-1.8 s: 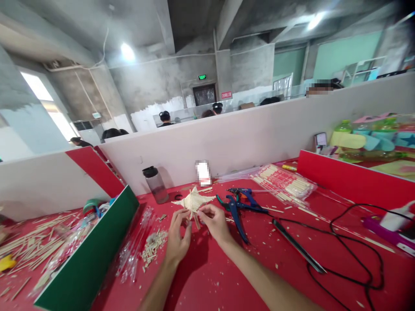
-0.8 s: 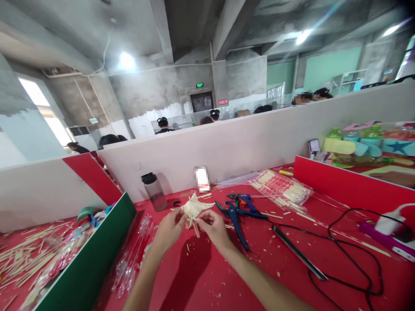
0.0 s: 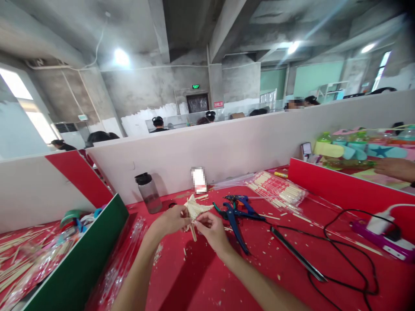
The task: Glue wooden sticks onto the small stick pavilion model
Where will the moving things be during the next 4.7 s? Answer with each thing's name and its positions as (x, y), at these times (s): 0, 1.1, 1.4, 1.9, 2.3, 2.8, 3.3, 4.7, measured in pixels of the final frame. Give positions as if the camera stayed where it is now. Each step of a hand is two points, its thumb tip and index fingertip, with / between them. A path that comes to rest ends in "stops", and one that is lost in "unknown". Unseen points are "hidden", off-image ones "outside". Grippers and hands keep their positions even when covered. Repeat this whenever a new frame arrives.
light blue marker pen: hidden (205, 234) (205, 233) (205, 233) (206, 238) (215, 237) (211, 235) (209, 232)
right hand: (194, 221)/(197, 223) (214, 231)/(208, 225) (216, 239)/(207, 235) (206, 236)/(206, 235) (201, 242)/(205, 240) (218, 240)/(211, 232) (208, 226)/(203, 225) (203, 231)/(201, 229)

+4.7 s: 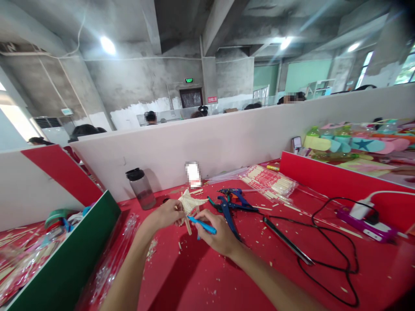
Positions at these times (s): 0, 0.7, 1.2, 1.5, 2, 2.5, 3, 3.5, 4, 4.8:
light blue marker pen: (204, 225) (203, 227) (213, 229) (216, 225) (208, 227) (204, 241) (200, 249) (200, 243) (201, 245) (203, 250)
right hand: (197, 225)/(195, 222) (197, 227)/(195, 225) (209, 237)/(201, 237) (214, 228)/(203, 228) (213, 227)/(206, 229) (209, 235)/(204, 238) (195, 260)/(191, 249) (195, 245)/(192, 246) (196, 251)/(198, 256) (190, 217)/(192, 219)

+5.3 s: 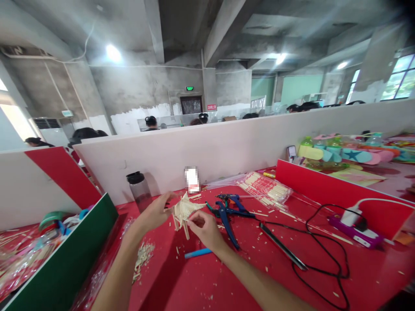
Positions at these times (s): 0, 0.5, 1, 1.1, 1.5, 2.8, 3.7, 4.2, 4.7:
short wooden stick: (186, 220) (189, 219) (193, 218) (193, 218) (193, 226) (183, 232) (187, 229) (185, 225) (183, 223)
large blue-handled cutters: (226, 221) (226, 221) (226, 221) (226, 221) (226, 221) (226, 221) (229, 222) (222, 220) (203, 246)
left hand: (174, 208)/(177, 200) (181, 208)/(183, 198) (179, 204)/(181, 195) (174, 200)/(175, 194) (188, 226)/(189, 234) (183, 233)/(184, 238) (187, 231)/(188, 237) (186, 227)/(189, 233) (184, 225)/(187, 232)
right hand: (188, 222)/(190, 225) (190, 219)/(192, 222) (197, 219)/(196, 221) (198, 219)/(196, 222) (197, 224)/(195, 229) (191, 234)/(180, 221) (220, 231)/(229, 209) (217, 219)/(223, 212) (203, 242)/(204, 246)

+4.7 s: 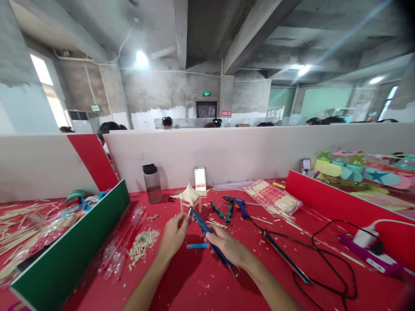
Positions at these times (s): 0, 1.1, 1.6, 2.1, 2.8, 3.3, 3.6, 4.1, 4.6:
left hand: (190, 216)/(191, 223) (189, 218)/(189, 229) (189, 219)/(190, 228) (188, 219)/(189, 228) (188, 219)/(190, 228) (187, 220)/(188, 229) (187, 220)/(188, 228) (187, 222)/(189, 229) (186, 225)/(188, 234)

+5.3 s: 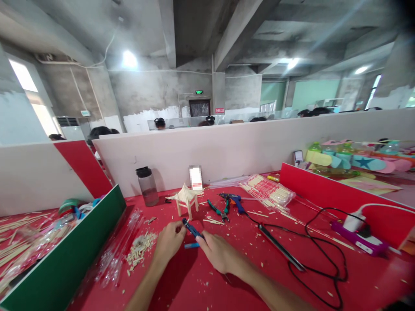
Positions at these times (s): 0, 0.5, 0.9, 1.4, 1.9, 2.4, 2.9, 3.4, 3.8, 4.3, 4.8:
large blue-handled cutters: (196, 233) (195, 232) (198, 228) (224, 220) (221, 222) (223, 214) stops
left hand: (183, 227)/(184, 236) (182, 225)/(182, 235) (183, 220)/(181, 231) (187, 230)/(187, 236) (191, 230)/(191, 237) (195, 234)/(197, 238) (195, 227)/(196, 231) (194, 226)/(197, 226) (195, 225)/(197, 228) (195, 225)/(197, 226) (196, 226)/(196, 229)
right hand: (199, 236)/(199, 244) (198, 235)/(197, 243) (203, 231)/(205, 239) (220, 221)/(229, 216) (214, 222)/(221, 210) (199, 232)/(198, 234) (200, 227)/(199, 229) (199, 225)/(199, 227) stops

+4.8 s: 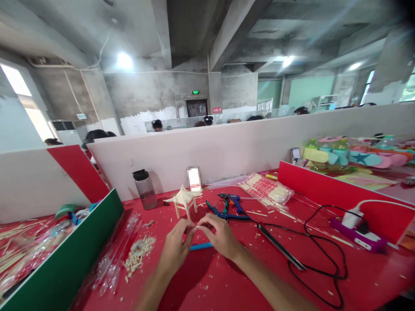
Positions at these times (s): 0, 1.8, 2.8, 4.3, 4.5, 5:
blue hot glue gun: (233, 200) hidden (213, 200) (209, 203) stops
left hand: (195, 229)/(195, 232) (181, 194)/(180, 197) (185, 191)/(183, 194) stops

